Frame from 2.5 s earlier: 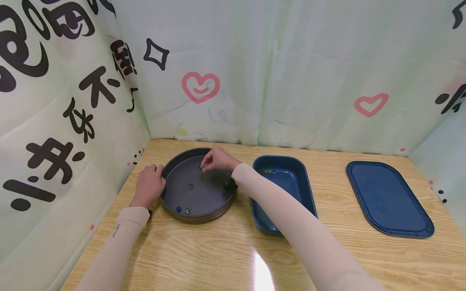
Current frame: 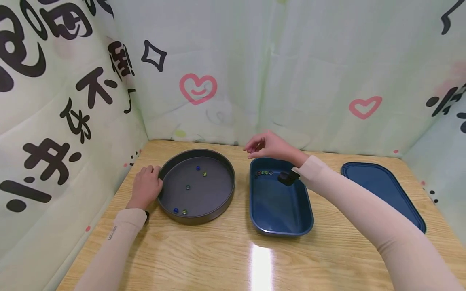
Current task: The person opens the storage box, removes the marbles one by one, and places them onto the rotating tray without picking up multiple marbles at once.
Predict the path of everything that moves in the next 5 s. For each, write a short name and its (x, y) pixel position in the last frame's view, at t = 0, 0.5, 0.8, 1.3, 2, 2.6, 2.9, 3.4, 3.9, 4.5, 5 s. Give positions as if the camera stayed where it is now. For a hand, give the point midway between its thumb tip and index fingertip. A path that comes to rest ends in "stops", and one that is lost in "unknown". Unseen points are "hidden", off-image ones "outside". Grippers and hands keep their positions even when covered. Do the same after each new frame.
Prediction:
amber glass marble: (257, 174) (257, 174) (257, 174) (257, 174) (257, 179) (255, 185) (255, 186) (259, 176) (257, 162) (234, 156) (215, 158)
right hand: (252, 155) (266, 167) (265, 170) (263, 174) (263, 179) (261, 184) (260, 184) (264, 175) (261, 162) (240, 157) (222, 159)

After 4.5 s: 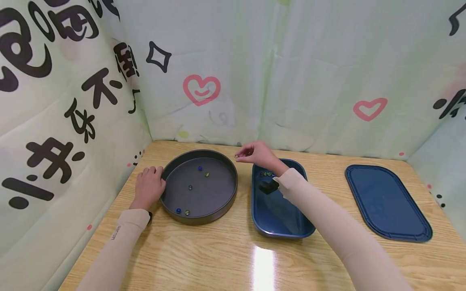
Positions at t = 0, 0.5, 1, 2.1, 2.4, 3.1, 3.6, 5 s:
amber glass marble: (237, 157) (218, 159) (204, 169) (199, 184) (200, 188) (200, 188) (176, 205) (176, 205)
right hand: (243, 158) (225, 160) (211, 169) (207, 183) (207, 187) (209, 183) (211, 177) (277, 165)

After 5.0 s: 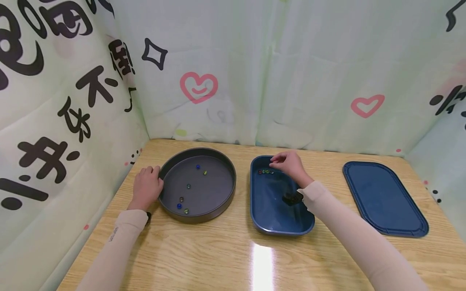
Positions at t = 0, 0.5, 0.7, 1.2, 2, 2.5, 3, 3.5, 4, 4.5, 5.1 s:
clear glass marble: (272, 171) (272, 171) (272, 171) (272, 173) (271, 179) (269, 174) (266, 161) (241, 149) (213, 158) (208, 170) (204, 181)
right hand: (276, 162) (278, 169) (277, 169) (277, 173) (275, 177) (274, 173) (271, 161) (247, 149) (220, 157) (214, 170) (211, 179)

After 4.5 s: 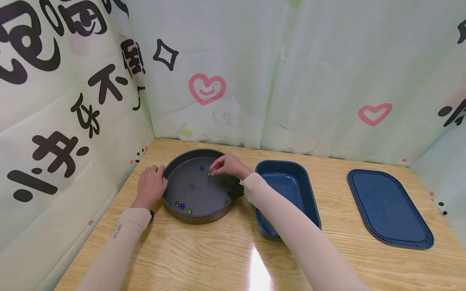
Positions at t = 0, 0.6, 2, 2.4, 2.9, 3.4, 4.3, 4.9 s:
clear glass marble: (211, 171) (207, 182) (213, 184) stops
red glass marble: (265, 181) (265, 181) (265, 181) (265, 181) (265, 181) (265, 181) (270, 184) (274, 181)
right hand: (218, 172) (214, 181) (239, 158) (265, 159) (271, 173) (270, 180) (268, 186) (270, 183)

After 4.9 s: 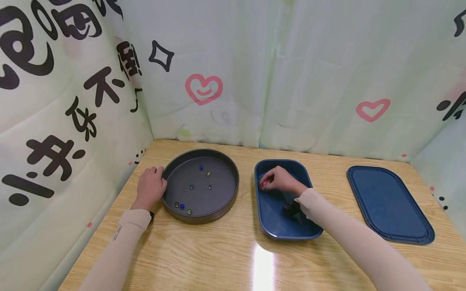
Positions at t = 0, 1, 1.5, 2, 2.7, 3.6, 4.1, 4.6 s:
red glass marble: (262, 187) (246, 162) (222, 158) (213, 165) (204, 168) (197, 173) (171, 193) (171, 193)
right hand: (267, 186) (252, 163) (229, 158) (220, 165) (211, 169) (207, 174) (209, 167) (230, 162)

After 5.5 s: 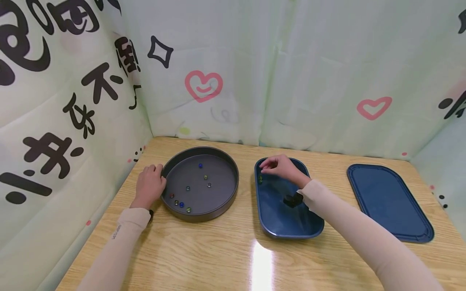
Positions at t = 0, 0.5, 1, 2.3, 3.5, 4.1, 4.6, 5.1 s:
green glass marble: (261, 181) (261, 181) (261, 181) (263, 183) (266, 172) (258, 159) (237, 151) (222, 151)
right hand: (267, 169) (269, 178) (268, 180) (268, 182) (271, 172) (263, 160) (244, 153) (228, 153)

